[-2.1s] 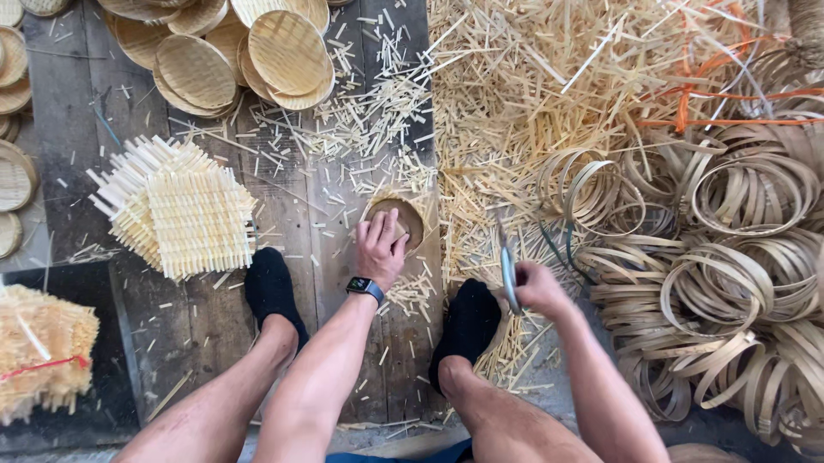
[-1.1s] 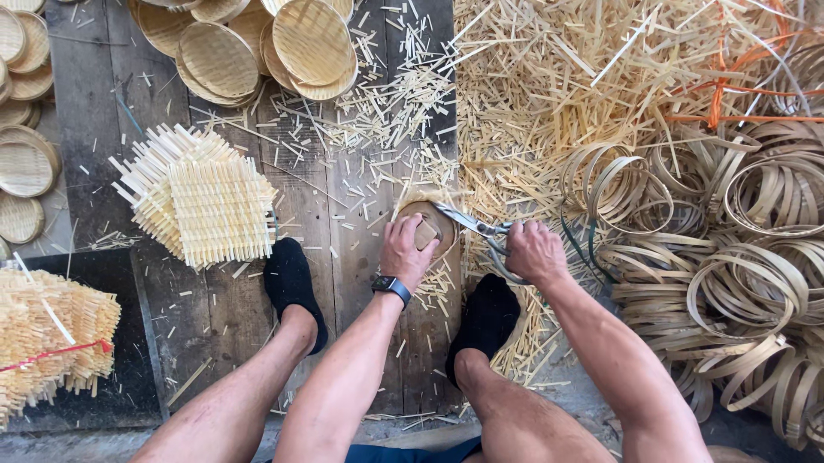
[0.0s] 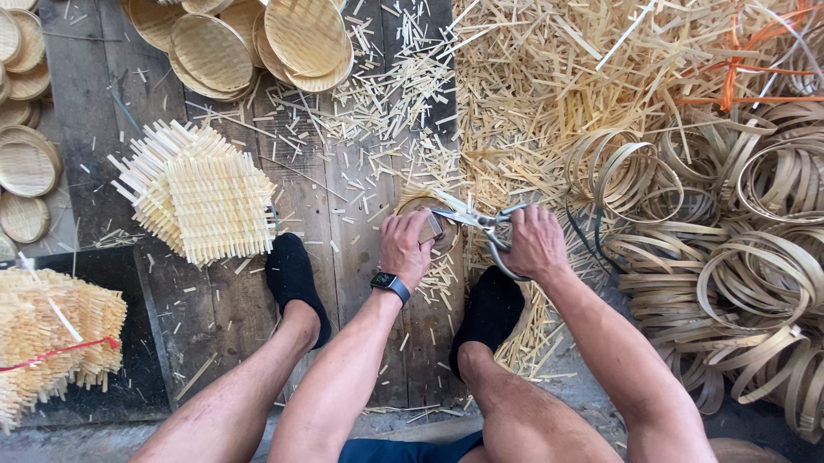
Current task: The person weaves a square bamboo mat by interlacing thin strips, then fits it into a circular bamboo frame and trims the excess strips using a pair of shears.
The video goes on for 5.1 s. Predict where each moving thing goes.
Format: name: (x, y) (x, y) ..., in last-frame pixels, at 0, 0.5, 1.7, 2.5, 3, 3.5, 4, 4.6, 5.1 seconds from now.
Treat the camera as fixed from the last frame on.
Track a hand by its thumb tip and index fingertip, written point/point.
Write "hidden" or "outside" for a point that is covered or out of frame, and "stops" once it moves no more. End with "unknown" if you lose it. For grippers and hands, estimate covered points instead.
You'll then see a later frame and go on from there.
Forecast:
metal shears: (482, 223) (479, 220) (483, 223) (516, 220) (529, 201) stops
round wooden mold with block handle: (427, 224) (426, 221) (429, 228) (431, 227) (447, 247) (438, 238) (433, 237) (436, 270) (444, 250)
round woven bamboo tray: (426, 221) (426, 218) (429, 226) (430, 228) (444, 245) (436, 242) (432, 238) (436, 257) (441, 236)
left hand: (432, 241)/(427, 209) (438, 241)/(440, 212) (437, 247)/(437, 218) (432, 252)/(448, 223) (428, 233)/(423, 224) (404, 234)/(411, 235) (417, 256)/(421, 253) (432, 259)/(435, 245) (437, 239)/(428, 224)
right hand: (500, 242)/(522, 217) (503, 239)/(518, 219) (499, 242)/(524, 220) (524, 236)/(540, 234) (467, 233)/(468, 233) (468, 251)/(466, 255) (455, 252)/(456, 260) (457, 257)/(449, 245) (436, 258)/(456, 240)

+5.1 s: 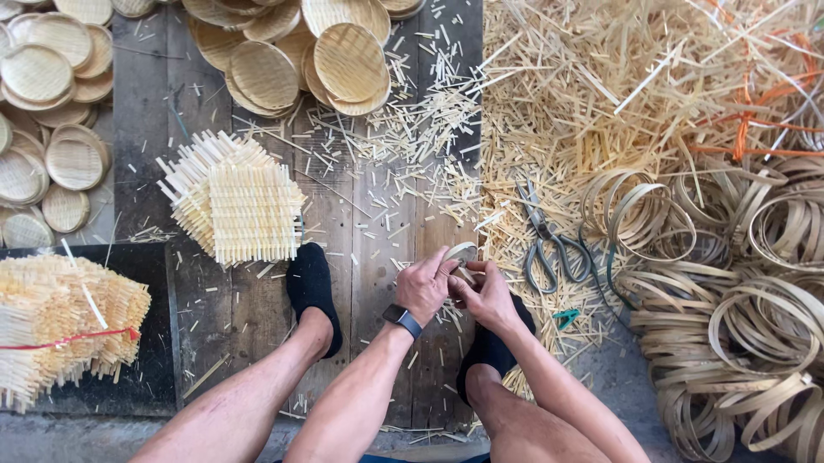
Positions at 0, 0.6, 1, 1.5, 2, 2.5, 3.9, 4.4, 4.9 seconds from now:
round wooden mold with block handle: (460, 273) (463, 275) (490, 268) (477, 268) (439, 248) (442, 250) hidden hidden hidden
round woven bamboo tray: (457, 260) (428, 269) (410, 300) outside outside stops
woven bamboo mat: (255, 213) (255, 213) (255, 213) (255, 213) (255, 213) (235, 194) (449, 245) (459, 245) (455, 265)
left hand: (455, 261)/(447, 246) (419, 234)/(421, 235) (408, 268)/(416, 264) (349, 105)/(358, 122) (404, 239)/(390, 225) (292, 224)/(254, 194) (419, 251)/(414, 241) (427, 250)/(417, 234) (419, 225)/(414, 214)
right hand: (452, 280)/(472, 264) (478, 271)/(470, 272) (509, 265)/(500, 267) (497, 264)/(484, 267) (451, 256)/(450, 252) (454, 260)/(453, 254) (483, 252)/(487, 242) (560, 235)/(573, 226) (624, 255)/(621, 257)

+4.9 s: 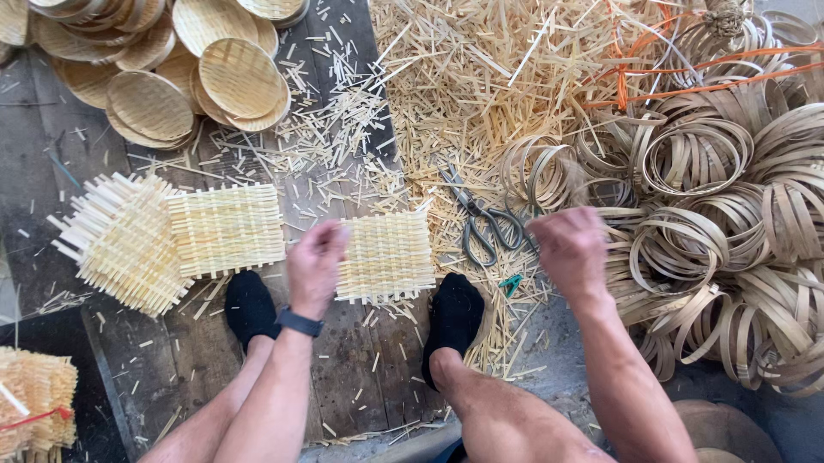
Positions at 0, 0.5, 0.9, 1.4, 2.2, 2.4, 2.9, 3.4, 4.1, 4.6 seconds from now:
bamboo strip ring: hidden (441, 298) (429, 341) (394, 245) (392, 262) (385, 260) (385, 259) (395, 280) (403, 289) (394, 264)
left hand: (344, 233)/(338, 224) (416, 252)/(428, 247) (376, 231)/(390, 291) (316, 221)/(353, 229) (346, 221)/(370, 240) (329, 218)/(328, 243) (339, 218)/(342, 237) (350, 221)/(339, 245) (381, 230)/(373, 242) (349, 222)/(349, 246)
right hand: (533, 223)/(531, 225) (446, 262)/(446, 246) (421, 306)/(404, 281) (444, 203)/(422, 213) (439, 210)/(443, 251) (439, 222)/(428, 259) (452, 212)/(419, 231) (405, 232)/(432, 264) (414, 228)/(436, 259) (427, 218)/(421, 248)

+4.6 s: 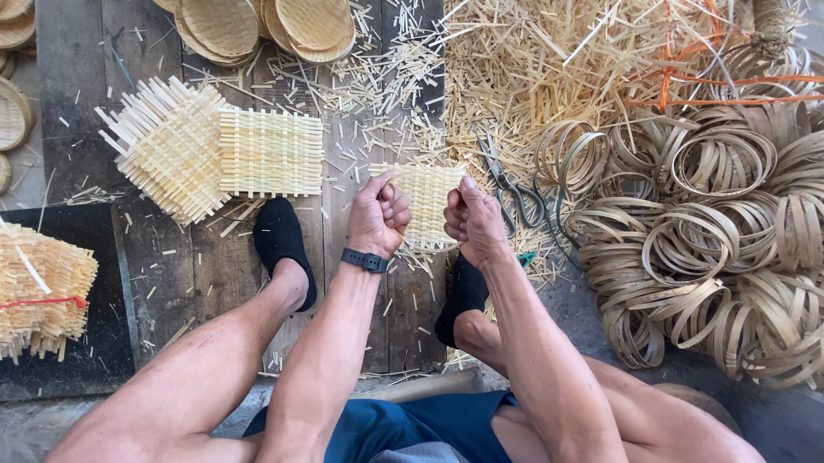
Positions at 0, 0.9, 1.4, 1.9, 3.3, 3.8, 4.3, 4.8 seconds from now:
woven bamboo mat: (418, 203) (418, 203) (418, 203) (418, 203) (426, 196) (420, 203) (416, 195) (426, 185)
bamboo strip ring: (425, 219) (421, 207) (416, 209) (415, 208) (421, 205) (419, 207) (414, 194) (421, 189)
left hand: (387, 171)/(382, 195) (389, 188)/(386, 187) (384, 201)/(379, 194) (381, 204)/(375, 198) (422, 171)/(419, 171) (415, 178)/(412, 179) (410, 215)/(417, 213) (423, 204)/(430, 179)
right hand: (467, 177)/(455, 205) (454, 200)/(457, 197) (447, 205)/(449, 200) (444, 202)/(449, 197) (407, 234)/(403, 247) (437, 192)/(439, 202) (584, 200)/(601, 196) (506, 236)/(513, 226)

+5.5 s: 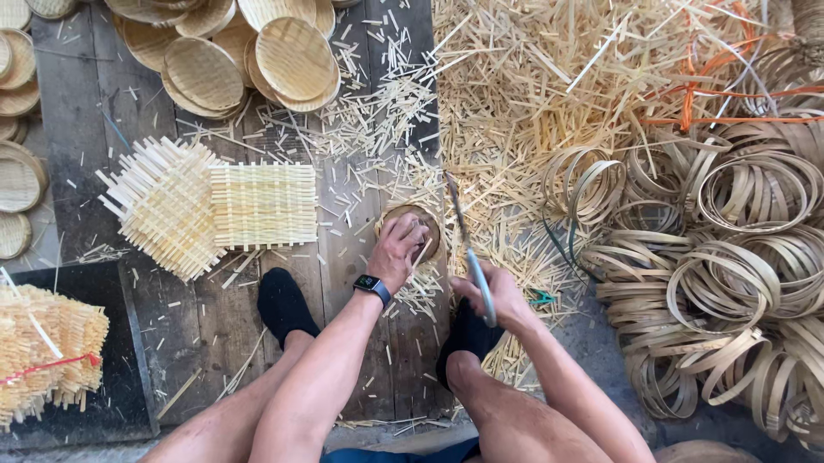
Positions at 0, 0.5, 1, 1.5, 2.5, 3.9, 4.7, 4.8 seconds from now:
metal shears: (472, 261) (466, 236) (475, 240) (474, 233) (485, 232) (467, 235) (472, 237) (474, 239)
left hand: (410, 247)/(426, 227) (459, 311)/(468, 303) (423, 243)/(396, 216) (428, 249)/(416, 216) (418, 257)/(421, 223) (426, 258)/(426, 230) (408, 268)/(435, 241) (406, 264)/(435, 242)
right hand: (452, 282)/(469, 289) (485, 252)/(502, 242) (477, 259)/(510, 245) (491, 246)/(510, 235) (508, 248)/(523, 235) (485, 245)/(504, 233) (486, 258)/(507, 234) (496, 246)/(509, 236)

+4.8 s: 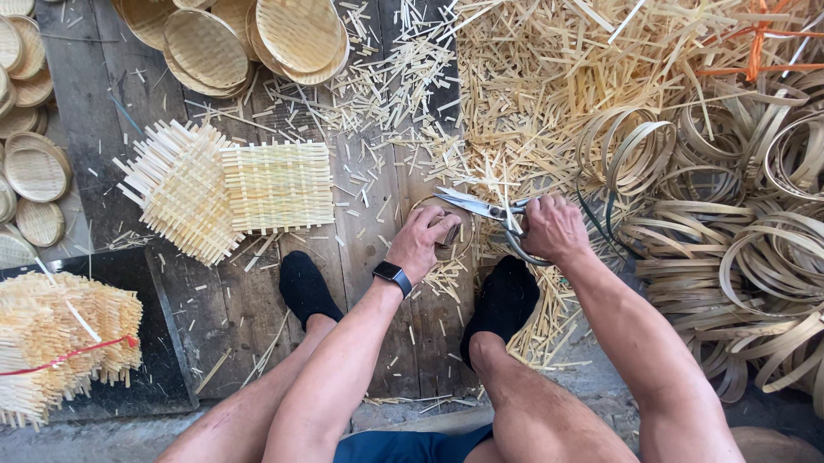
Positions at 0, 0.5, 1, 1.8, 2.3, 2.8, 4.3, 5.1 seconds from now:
metal shears: (500, 213) (530, 177) stops
round wooden mold with block handle: (436, 224) (441, 225) (452, 236) (455, 231) (474, 235) (473, 234) hidden hidden
woven bamboo mat: (435, 223) (441, 225) (449, 238) (451, 226) (425, 236) hidden hidden hidden
woven bamboo mat: (278, 186) (278, 186) (278, 186) (278, 186) (278, 186) (278, 186) (435, 228) (430, 223)
bamboo strip ring: (435, 223) (441, 225) (449, 237) (451, 226) (425, 236) hidden hidden hidden
left hand: (427, 243)/(456, 219) (421, 206)/(406, 189) (433, 216)/(427, 211) (429, 241)/(427, 227) (412, 202)/(415, 208) (306, 95)/(343, 99) (412, 196)/(399, 168) (397, 234)/(389, 220)
right hand: (524, 221)/(539, 210) (531, 223)/(562, 199) (473, 219)/(475, 220) (474, 233)/(482, 228) (492, 233)/(478, 230) (494, 228)/(476, 227) (463, 230)/(466, 224) (457, 231)/(469, 227)

